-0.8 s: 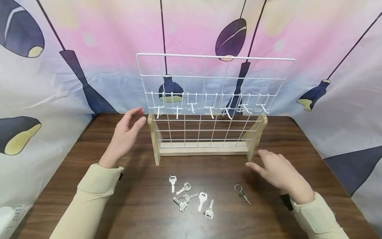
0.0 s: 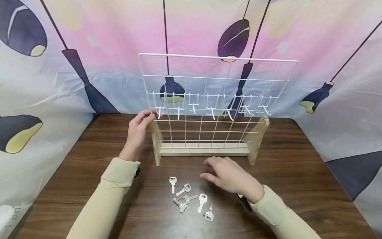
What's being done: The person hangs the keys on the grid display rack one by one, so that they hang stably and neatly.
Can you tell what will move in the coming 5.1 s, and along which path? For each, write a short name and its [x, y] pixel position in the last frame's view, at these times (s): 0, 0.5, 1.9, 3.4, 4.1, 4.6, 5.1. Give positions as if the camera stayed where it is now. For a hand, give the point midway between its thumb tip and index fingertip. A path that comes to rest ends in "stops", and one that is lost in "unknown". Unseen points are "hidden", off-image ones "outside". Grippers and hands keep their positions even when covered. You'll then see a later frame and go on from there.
silver key with ring: [181, 206] [181, 206] [179, 204] [178, 201] [177, 200] [175, 203] [174, 201]
right hand: [198, 170] [180, 172] [175, 207] [176, 207] [177, 208] [176, 209] [175, 205]

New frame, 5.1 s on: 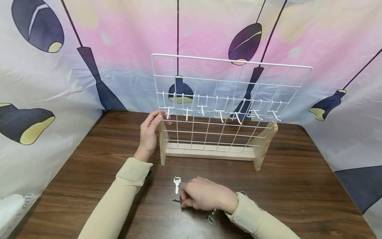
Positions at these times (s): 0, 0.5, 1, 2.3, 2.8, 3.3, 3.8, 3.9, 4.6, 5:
silver key with ring: [178, 201] [179, 190] [177, 176] [177, 156] [177, 155] [173, 153] [173, 150] [173, 150] [171, 143] [169, 135]
right hand: [179, 205] [177, 191] [176, 177] [177, 156] [171, 155] [167, 151] [166, 146] [166, 145] [165, 136] [166, 130]

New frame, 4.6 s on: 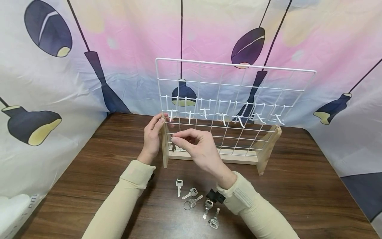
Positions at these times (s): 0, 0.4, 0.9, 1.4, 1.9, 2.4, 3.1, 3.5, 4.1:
silver key with ring: [174, 146] [172, 138] [169, 131] [169, 129] [169, 127] stops
right hand: [168, 139] [169, 133] [167, 129] [168, 127] [168, 125] [168, 125] [169, 125] [170, 133] [166, 159]

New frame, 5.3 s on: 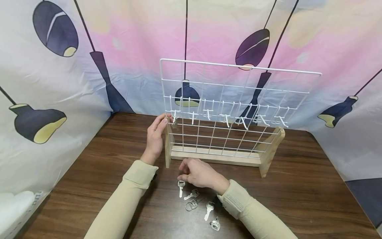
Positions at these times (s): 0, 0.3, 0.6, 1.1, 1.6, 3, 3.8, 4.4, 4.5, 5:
right hand: [174, 176] [175, 179] [176, 182] [176, 183] [175, 186] [175, 184] [176, 185] stops

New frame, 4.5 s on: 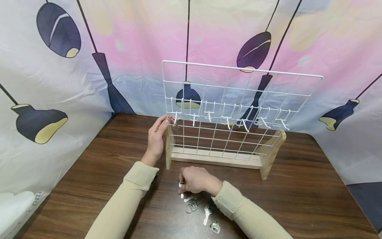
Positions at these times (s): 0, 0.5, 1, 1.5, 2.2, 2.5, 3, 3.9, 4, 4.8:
silver key with ring: [181, 189] [182, 190] [183, 191] [183, 191] [182, 189] [182, 189] [181, 188] [180, 186] [181, 184] [179, 174]
right hand: [175, 189] [176, 190] [176, 189] [176, 186] [177, 182] [176, 181] [177, 180] [179, 179] [178, 177] [173, 173]

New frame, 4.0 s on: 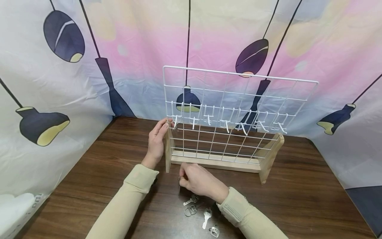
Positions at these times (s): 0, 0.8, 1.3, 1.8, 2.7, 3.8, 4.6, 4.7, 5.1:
silver key with ring: [180, 187] [178, 177] [178, 169] [183, 155] [189, 143] [190, 139] stops
right hand: [177, 180] [173, 176] [173, 165] [180, 149] [190, 137] [191, 132] unknown

